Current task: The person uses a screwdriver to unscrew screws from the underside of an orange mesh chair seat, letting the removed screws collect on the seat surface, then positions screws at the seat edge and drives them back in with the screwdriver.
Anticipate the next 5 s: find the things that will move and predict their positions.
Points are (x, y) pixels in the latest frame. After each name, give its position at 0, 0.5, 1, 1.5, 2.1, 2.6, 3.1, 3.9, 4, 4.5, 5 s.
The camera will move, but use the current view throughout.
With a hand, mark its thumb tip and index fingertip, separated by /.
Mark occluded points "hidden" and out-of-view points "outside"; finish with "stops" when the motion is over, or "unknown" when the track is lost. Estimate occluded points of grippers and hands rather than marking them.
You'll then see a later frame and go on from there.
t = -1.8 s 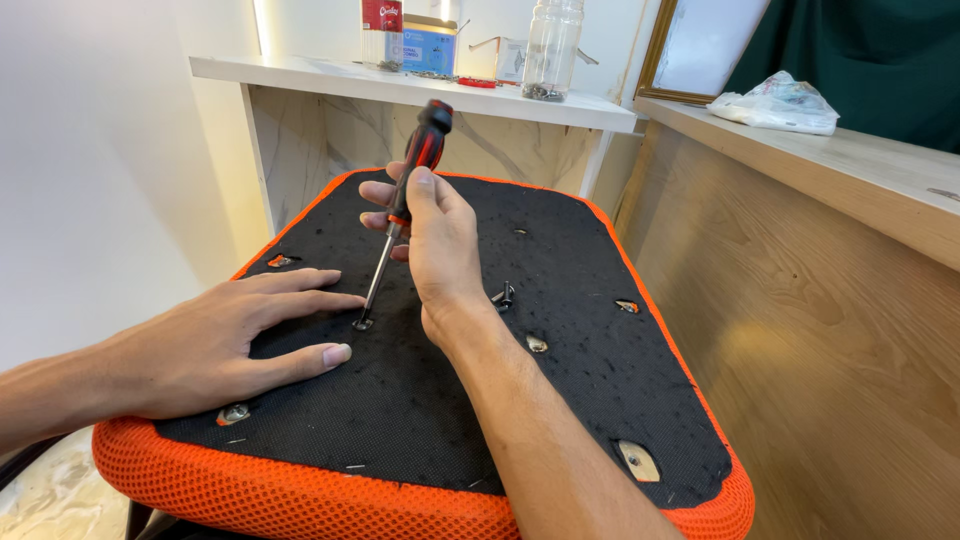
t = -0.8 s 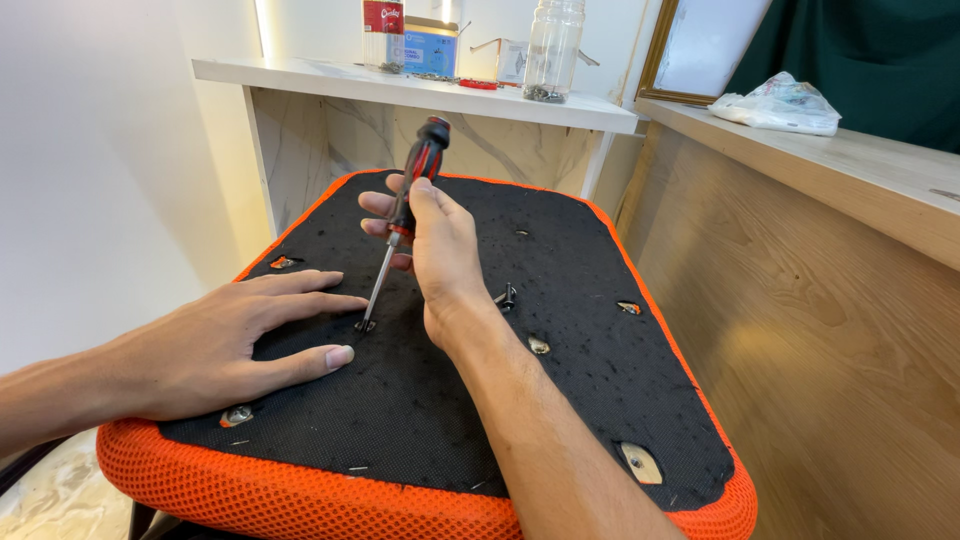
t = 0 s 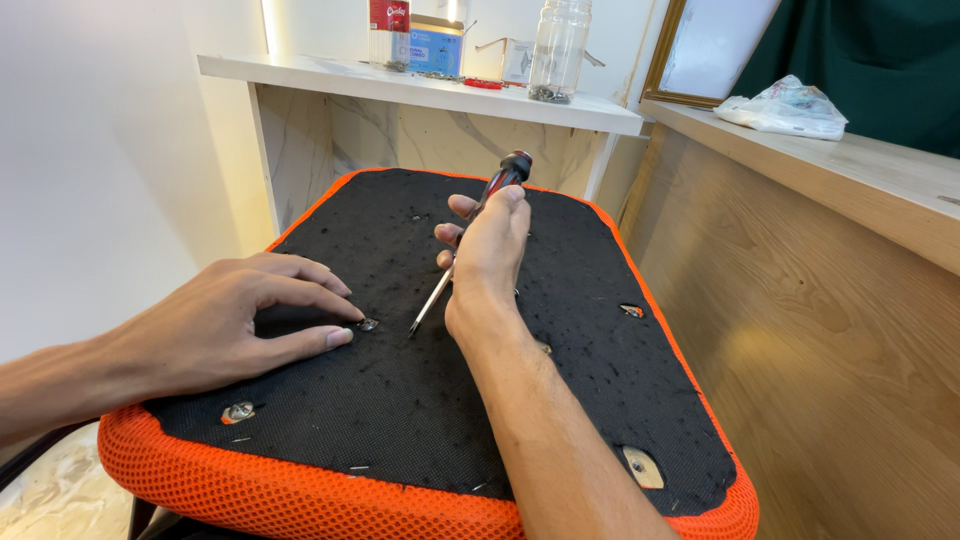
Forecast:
red and black screwdriver: (468, 245) (559, 210) (572, 281) (570, 284) (568, 281) (568, 278) (569, 278) (569, 278) (569, 277) (570, 263) (597, 312)
left hand: (339, 347)/(354, 322) (375, 325)/(378, 313) (364, 340)/(344, 322) (370, 320)/(362, 307) (442, 318)/(445, 304) (433, 312)/(449, 302) (432, 304)/(455, 292) (458, 288)/(464, 243) (423, 318)/(443, 268) (259, 404)/(292, 339) (274, 381)/(296, 333)
right hand: (517, 192)/(492, 187) (631, 139)/(597, 152) (625, 226)/(601, 240) (604, 231)/(590, 239) (604, 226)/(586, 238) (608, 224)/(584, 238) (609, 223)/(585, 240) (617, 219)/(589, 234) (624, 216)/(595, 233) (624, 198)/(601, 203) (588, 218)/(581, 247)

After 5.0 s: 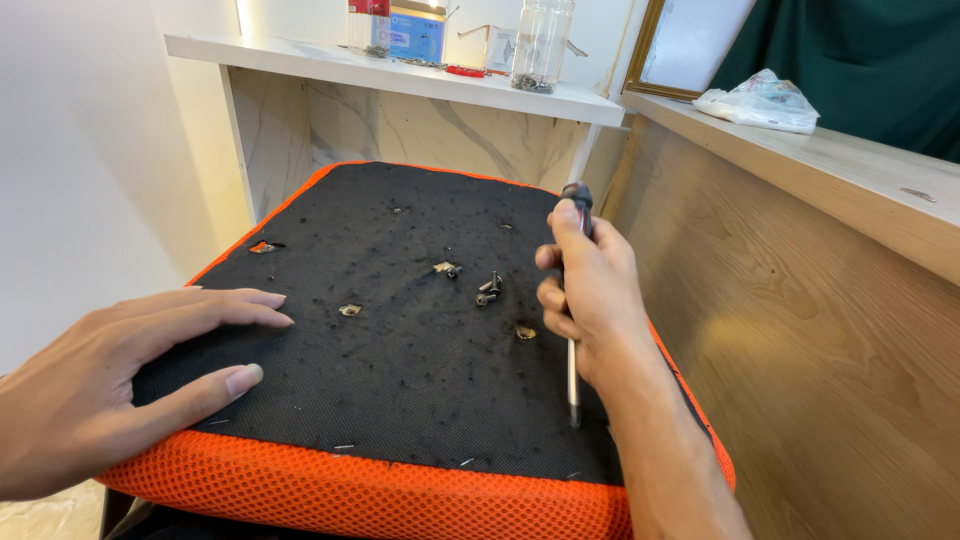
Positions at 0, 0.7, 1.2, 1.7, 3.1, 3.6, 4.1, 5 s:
red and black screwdriver: (573, 300) (578, 343) (648, 333) (639, 343) (640, 213) (647, 221) (652, 221) (652, 227)
orange mesh chair seat with black underside: (427, 312) (422, 307) (430, 308) (401, 309) stops
left hand: (246, 372)/(270, 323) (260, 351)/(264, 288) (312, 278)/(281, 242) (269, 265)/(235, 232) (593, 353)/(591, 310) (600, 351)/(592, 311) stops
right hand: (565, 206)/(558, 235) (557, 259)/(551, 308) (645, 281)/(632, 311) (635, 287)/(628, 325) (641, 177)/(678, 111) (646, 188)/(686, 118) (661, 173)/(698, 113) (710, 140)/(674, 171)

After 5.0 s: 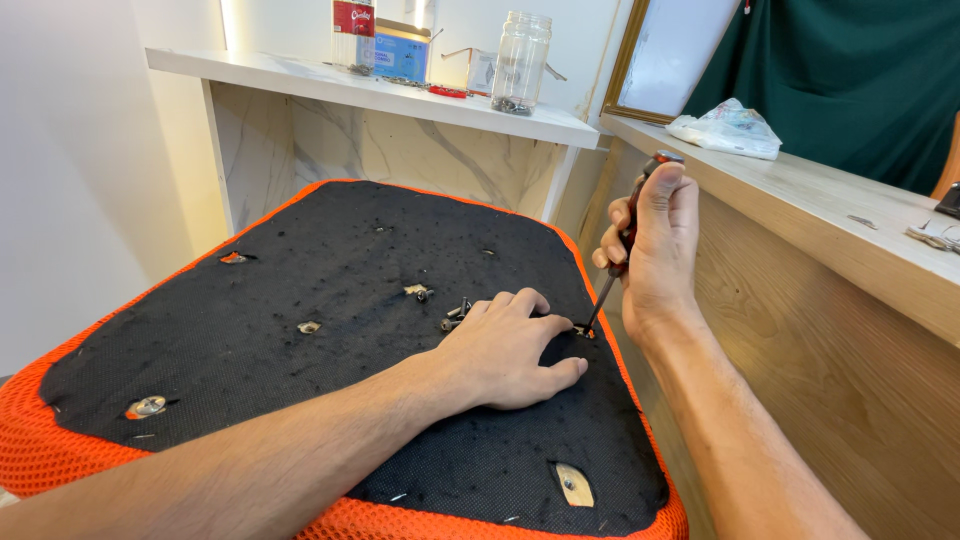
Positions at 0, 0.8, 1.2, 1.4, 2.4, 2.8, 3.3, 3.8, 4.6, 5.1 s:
red and black screwdriver: (624, 249) (616, 248) (629, 253) (647, 253) (628, 252) (623, 244) (630, 252) (626, 247) (621, 245) (612, 237)
right hand: (677, 166)/(646, 194) (668, 180)/(617, 191) (688, 203)/(642, 208) (722, 205)/(655, 219) (677, 216)/(631, 218) (662, 215)/(630, 220) (691, 224)/(633, 218) (669, 220)/(634, 227) (675, 203)/(631, 213) (599, 183)/(641, 156)

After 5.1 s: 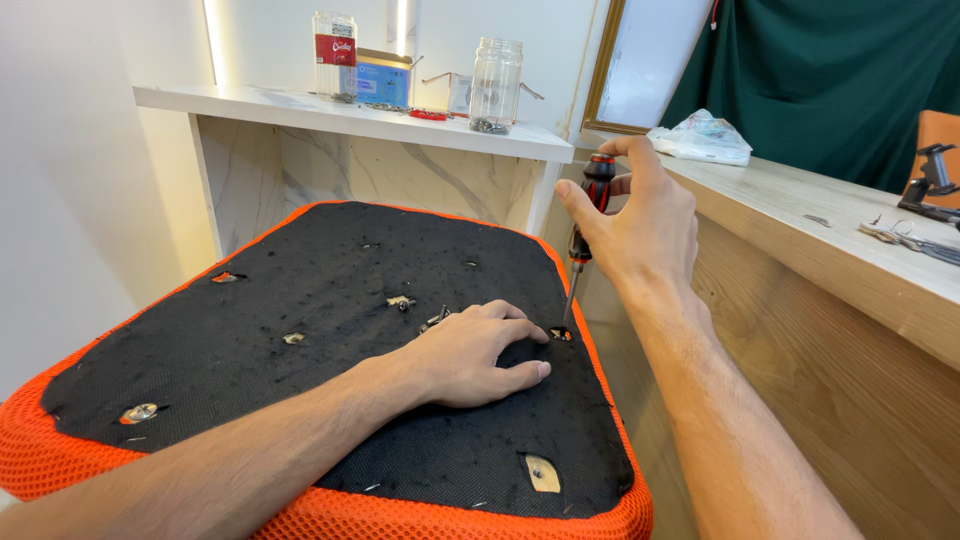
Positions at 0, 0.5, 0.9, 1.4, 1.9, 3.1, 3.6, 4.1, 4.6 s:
right hand: (566, 192)/(605, 166) (572, 175)/(602, 146) (583, 192)/(609, 149) (586, 195)/(599, 153) (596, 194)/(606, 154) (576, 208)/(584, 148) (579, 220)/(592, 150) (581, 214)/(611, 155) (582, 188)/(602, 147)

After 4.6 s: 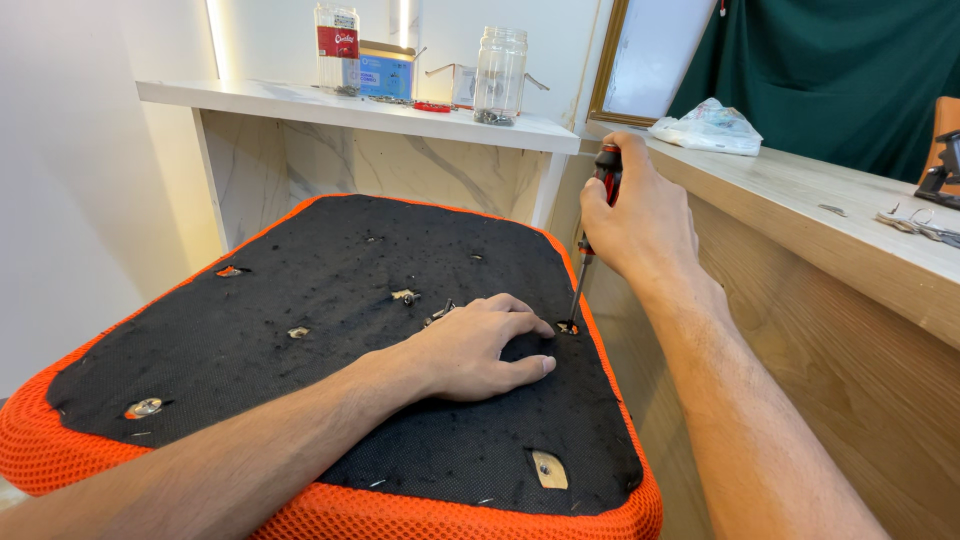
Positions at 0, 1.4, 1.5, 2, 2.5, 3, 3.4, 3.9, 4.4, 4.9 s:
right hand: (587, 181)/(608, 139) (593, 187)/(610, 144) (586, 191)/(609, 148) (585, 193)/(612, 155) (596, 189)/(625, 156) (592, 186)/(619, 138) (603, 198)/(638, 157) (608, 191)/(630, 141) (580, 197)/(601, 129) (593, 206)/(620, 136)

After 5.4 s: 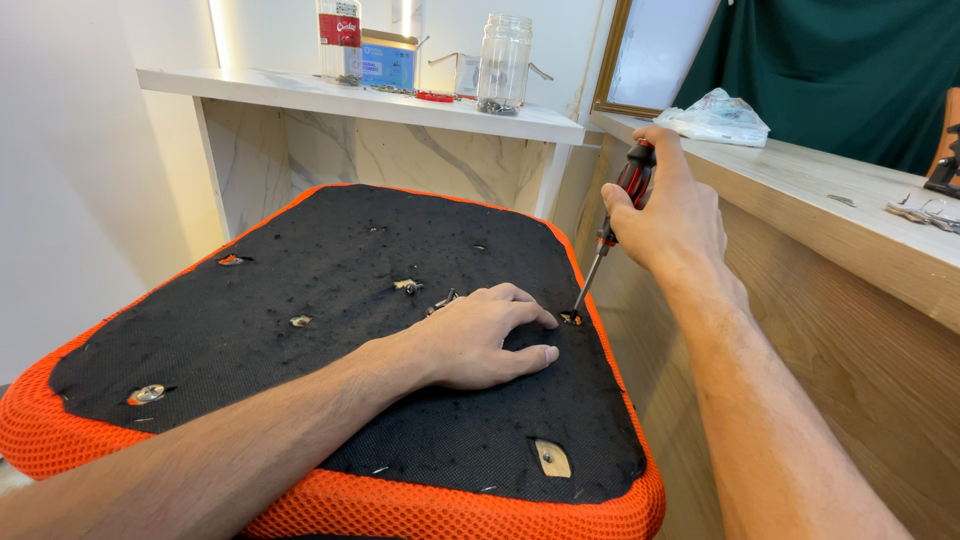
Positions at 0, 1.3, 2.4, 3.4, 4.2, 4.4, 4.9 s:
right hand: (612, 197)/(645, 142) (591, 189)/(624, 146) (603, 170)/(621, 125) (600, 187)/(620, 138) (606, 169)/(627, 145) (610, 170)/(616, 140) (625, 182)/(646, 146)

